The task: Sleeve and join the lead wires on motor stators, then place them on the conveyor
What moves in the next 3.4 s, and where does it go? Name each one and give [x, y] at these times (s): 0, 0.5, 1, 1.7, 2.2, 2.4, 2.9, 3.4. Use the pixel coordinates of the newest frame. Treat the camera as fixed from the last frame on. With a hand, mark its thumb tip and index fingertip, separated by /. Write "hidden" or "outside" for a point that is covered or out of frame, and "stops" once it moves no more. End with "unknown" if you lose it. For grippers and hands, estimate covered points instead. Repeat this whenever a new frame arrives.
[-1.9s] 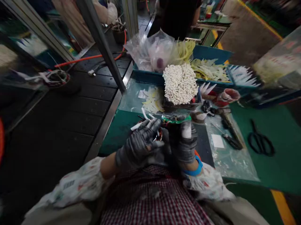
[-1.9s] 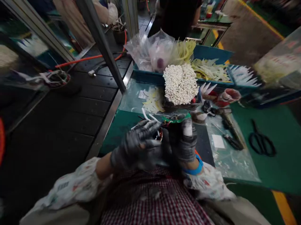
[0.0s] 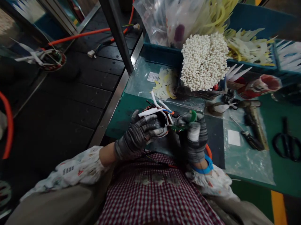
motor stator with orange cable: [155, 123] [153, 123] [155, 133] [166, 136] [170, 138] [174, 137] [177, 132] [161, 119]
left hand: [152, 137]/[165, 133] [135, 115]/[137, 100] [151, 148]/[154, 120] [163, 151]/[171, 122] [170, 147]/[168, 126] [173, 145]/[178, 125] [173, 141]/[181, 119] [157, 123]/[164, 121]
right hand: [193, 121]/[182, 118] [146, 130]/[145, 123] [154, 148]/[146, 147] [164, 146]/[172, 124] [175, 146]/[173, 130] [179, 146]/[173, 135] [172, 139]/[174, 119] [169, 111]/[167, 108]

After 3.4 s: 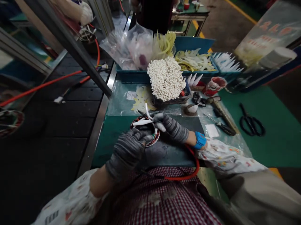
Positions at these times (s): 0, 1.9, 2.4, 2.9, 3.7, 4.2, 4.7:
left hand: [144, 137]/[150, 133] [155, 143]/[152, 140] [153, 141]/[153, 141] [155, 142]/[152, 140] [157, 141]/[156, 135] [157, 142]/[154, 138] [156, 141]/[153, 138]
right hand: [151, 123]/[149, 121] [189, 160]/[174, 158] [186, 166]/[173, 163] [184, 167]/[170, 162] [152, 135]/[149, 135] [155, 146]/[151, 143] [145, 132]/[144, 135]

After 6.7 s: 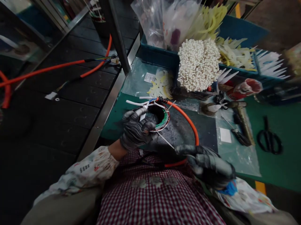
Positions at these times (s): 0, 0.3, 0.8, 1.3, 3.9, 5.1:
motor stator with orange cable: [155, 118] [156, 118] [155, 117] [155, 116] [157, 130] [178, 122]
small white glue bottle: [214, 108] [214, 108] [214, 108] [214, 108] [170, 151] [194, 135]
left hand: [159, 133]/[151, 127] [156, 133]/[154, 127] [157, 132]/[153, 126] [156, 132]/[153, 125] [150, 144]/[160, 127] [196, 109]/[186, 108]

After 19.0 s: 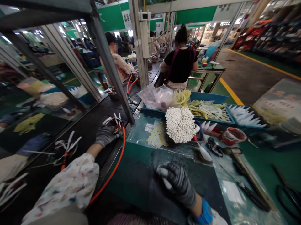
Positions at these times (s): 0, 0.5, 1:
motor stator with orange cable: [113, 129] [130, 145] [153, 168]
right hand: [166, 173]/[157, 171] [140, 203]/[129, 200] [188, 177]/[185, 175]

